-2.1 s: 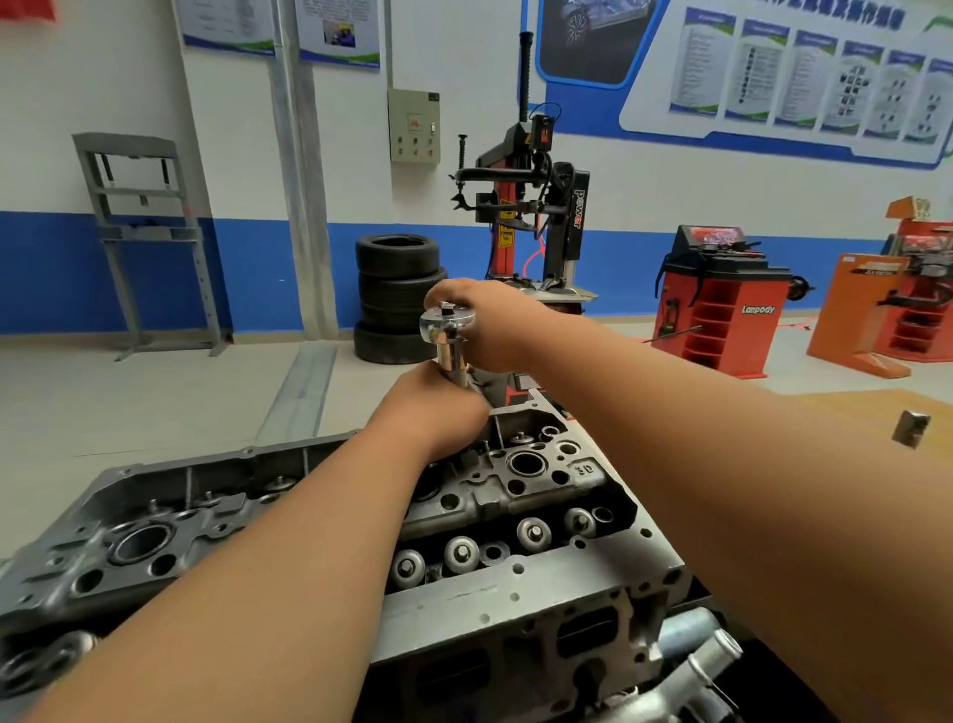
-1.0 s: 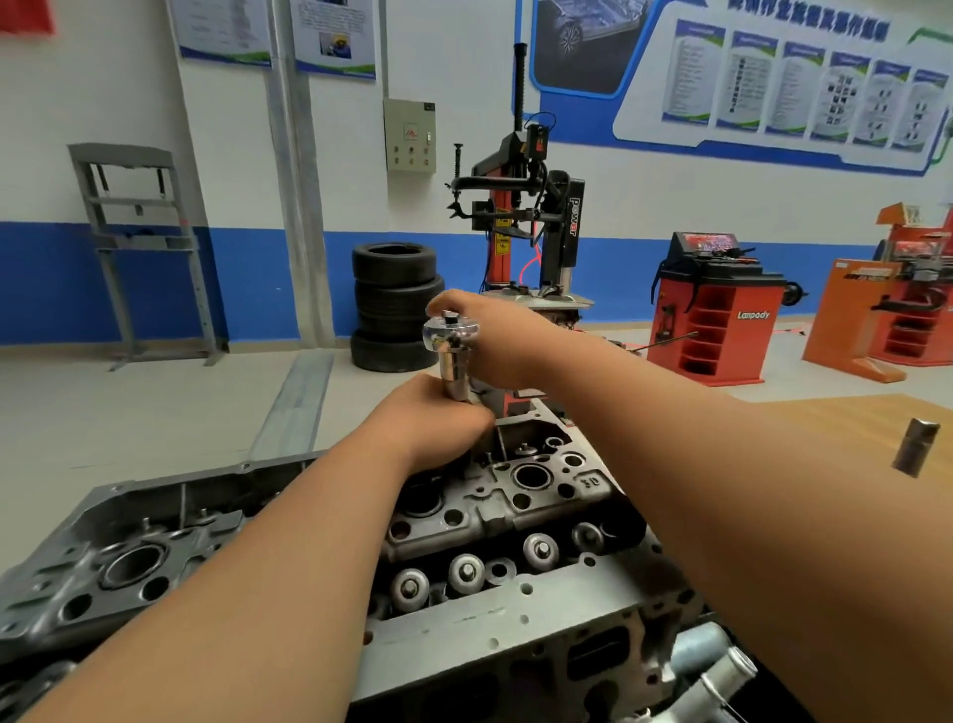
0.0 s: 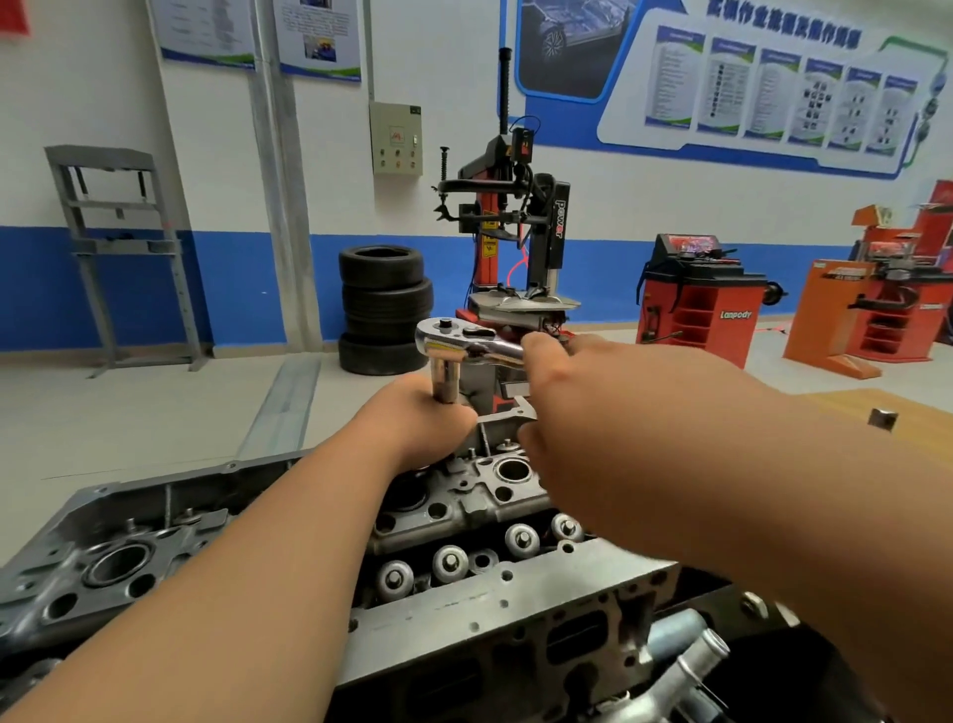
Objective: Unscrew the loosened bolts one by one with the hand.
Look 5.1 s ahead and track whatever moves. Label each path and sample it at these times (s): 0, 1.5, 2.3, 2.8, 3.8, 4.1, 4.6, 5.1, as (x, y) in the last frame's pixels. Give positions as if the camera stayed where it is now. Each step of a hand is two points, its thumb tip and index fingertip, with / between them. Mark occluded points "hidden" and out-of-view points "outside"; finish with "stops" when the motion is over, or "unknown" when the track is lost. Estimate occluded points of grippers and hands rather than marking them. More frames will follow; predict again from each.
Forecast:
ratchet wrench with red-black handle and socket bit: (479, 344) (479, 331) (463, 295) (524, 295) (531, 344) (526, 355) (516, 358) (401, 304)
left hand: (460, 410)/(455, 426) (470, 410)/(463, 428) (473, 339)/(463, 380) (464, 439)/(461, 456) (446, 423)/(452, 451) (448, 411)/(457, 448) (438, 381)/(451, 403) (412, 294)/(424, 332)
right hand: (523, 408)/(525, 352) (532, 360)/(505, 327) (483, 294)/(483, 293) (557, 299)/(557, 304) (536, 376)/(526, 392) (537, 372)/(528, 384) (533, 372)/(529, 378) (424, 336)/(435, 311)

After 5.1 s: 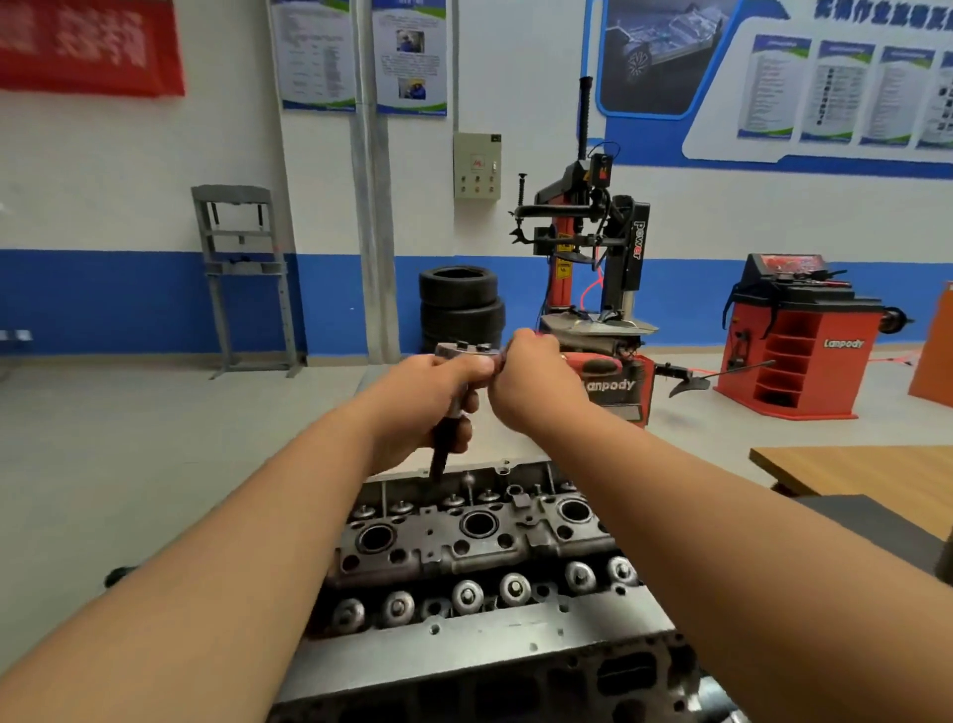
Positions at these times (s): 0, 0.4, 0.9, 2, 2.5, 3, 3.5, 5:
ratchet wrench with red-black handle and socket bit: (479, 355) (455, 408) (453, 411) (423, 404) (474, 416) (472, 417) (432, 398) (451, 397)
left hand: (490, 352)/(499, 383) (430, 384)/(447, 422) (421, 378)/(453, 415) (464, 439)/(455, 450) (471, 436)/(452, 443) (474, 431)/(473, 444) (466, 425)/(441, 453) (450, 451)/(461, 481)
right hand: (498, 380)/(508, 357) (507, 396)/(508, 406) (489, 411)/(510, 417) (433, 399)/(412, 375) (570, 451)/(560, 435) (572, 441)/(564, 437) (457, 390)/(460, 384) (498, 392)/(494, 389)

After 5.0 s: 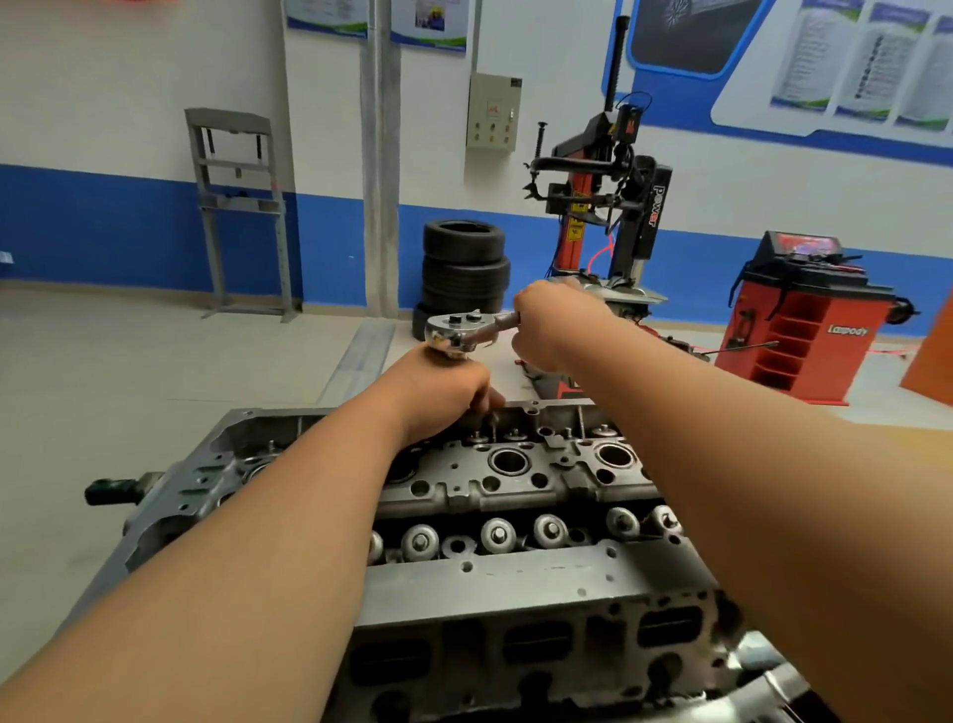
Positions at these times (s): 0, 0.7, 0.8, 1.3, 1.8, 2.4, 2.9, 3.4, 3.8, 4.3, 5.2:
ratchet wrench with red-black handle and socket bit: (479, 328) (512, 348) (507, 338) (462, 328) (502, 352) (453, 326) (492, 331) (495, 344) (441, 331) (489, 331) (453, 329)
left hand: (478, 385)/(492, 415) (483, 380)/(488, 407) (495, 377)/(496, 400) (485, 366)/(479, 408) (468, 354)/(477, 380) (499, 375)/(495, 376) (481, 363)/(485, 377) (474, 357)/(476, 368) (479, 375)/(478, 396) (483, 378)/(479, 410) (487, 367)/(484, 403)
right hand: (529, 329)/(523, 326) (601, 385)/(608, 388) (578, 354)/(587, 362) (488, 326)/(492, 321) (547, 433)/(567, 367) (483, 361)/(470, 293) (556, 381)/(553, 315) (566, 391)/(560, 385) (469, 364)/(438, 295) (554, 364)/(539, 327) (462, 328)/(484, 334)

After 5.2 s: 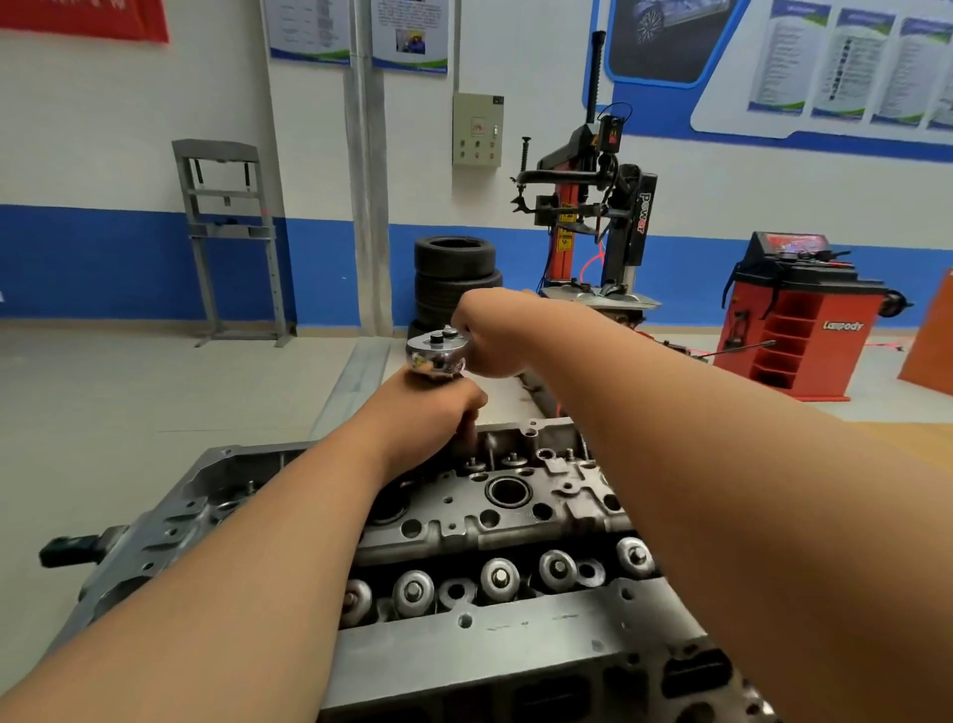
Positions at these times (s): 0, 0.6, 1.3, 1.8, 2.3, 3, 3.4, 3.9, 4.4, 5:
ratchet wrench with red-black handle and socket bit: (442, 349) (490, 358) (453, 344) (453, 346) (478, 369) (430, 349) (485, 350) (504, 355) (450, 342) (492, 380)
left hand: (480, 388)/(478, 427) (478, 394)/(472, 437) (492, 392)/(477, 435) (485, 396)/(462, 451) (486, 391)/(487, 424) (482, 402)/(469, 449) (489, 404)/(463, 452) (489, 403)/(470, 445) (489, 405)/(481, 431) (472, 408)/(467, 437)
right hand: (452, 348)/(476, 352) (534, 388)/(574, 391) (461, 353)/(460, 355) (466, 363)/(469, 328) (518, 424)/(513, 360) (434, 357)/(412, 325) (551, 401)/(526, 334) (616, 371)/(587, 368) (474, 340)/(480, 333) (563, 445)/(575, 431)

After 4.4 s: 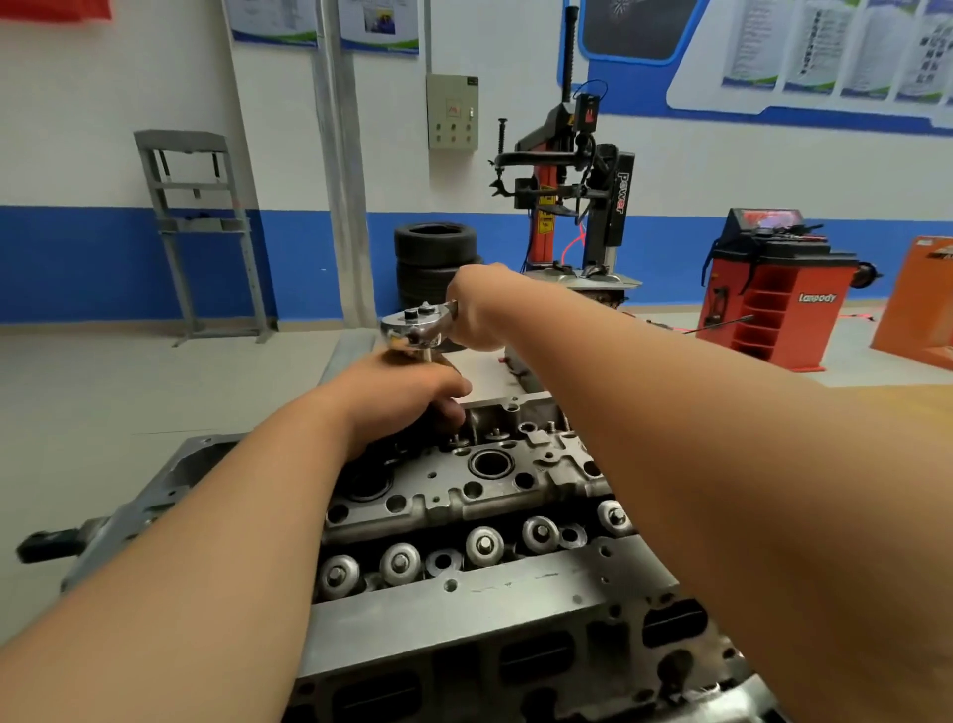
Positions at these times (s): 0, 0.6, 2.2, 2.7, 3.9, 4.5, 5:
ratchet wrench with red-black handle and socket bit: (429, 322) (470, 354) (466, 338) (424, 324) (408, 326) (474, 324) (471, 324)
left hand: (470, 382)/(463, 407) (453, 385)/(449, 413) (455, 359)/(455, 383) (471, 366)/(447, 418) (463, 367)/(457, 395) (451, 374)/(454, 408) (462, 373)/(461, 400)
right hand: (454, 320)/(460, 313) (540, 412)/(551, 397) (538, 362)/(551, 361) (442, 319)/(445, 311) (415, 357)/(389, 309) (552, 374)/(531, 310) (538, 365)/(531, 326)

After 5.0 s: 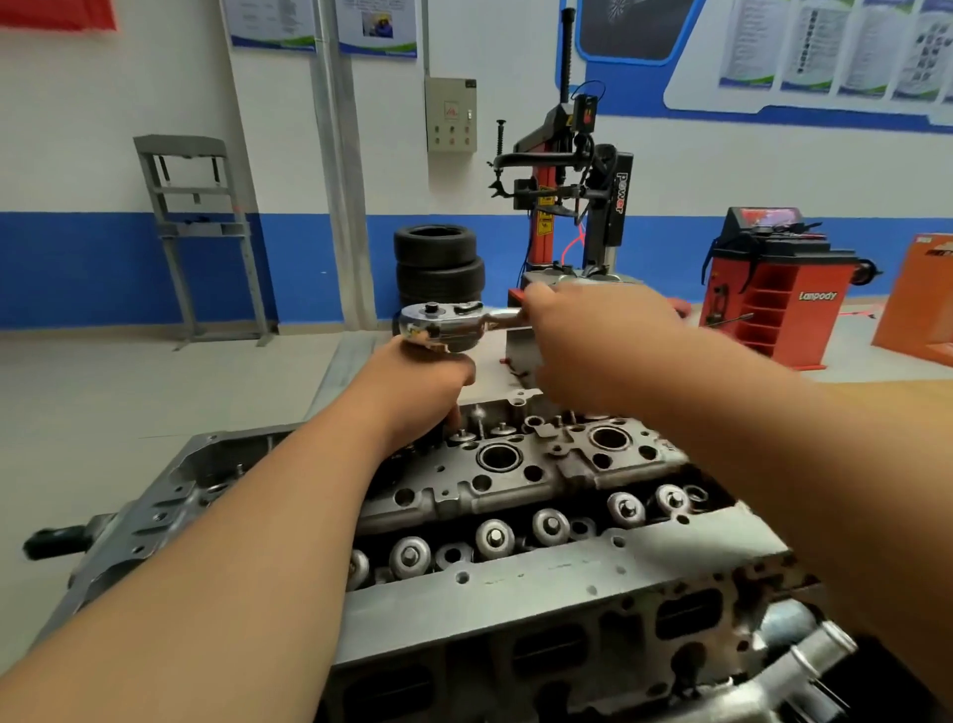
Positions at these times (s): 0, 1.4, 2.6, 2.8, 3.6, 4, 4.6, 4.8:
ratchet wrench with red-black handle and socket bit: (476, 319) (473, 320) (466, 337) (484, 324) (465, 322) (472, 332) (425, 318) (446, 317)
left hand: (468, 368)/(468, 394) (482, 369)/(465, 413) (464, 368)/(463, 395) (479, 370)/(461, 406) (470, 366)/(456, 416) (461, 371)/(466, 414) (465, 367)/(452, 412) (469, 364)/(462, 418)
right hand: (545, 359)/(537, 320) (513, 345)/(536, 335) (524, 414)/(525, 349) (534, 349)/(548, 338) (500, 345)/(511, 316) (520, 386)/(524, 343) (430, 326)/(434, 328) (467, 331)/(476, 335)

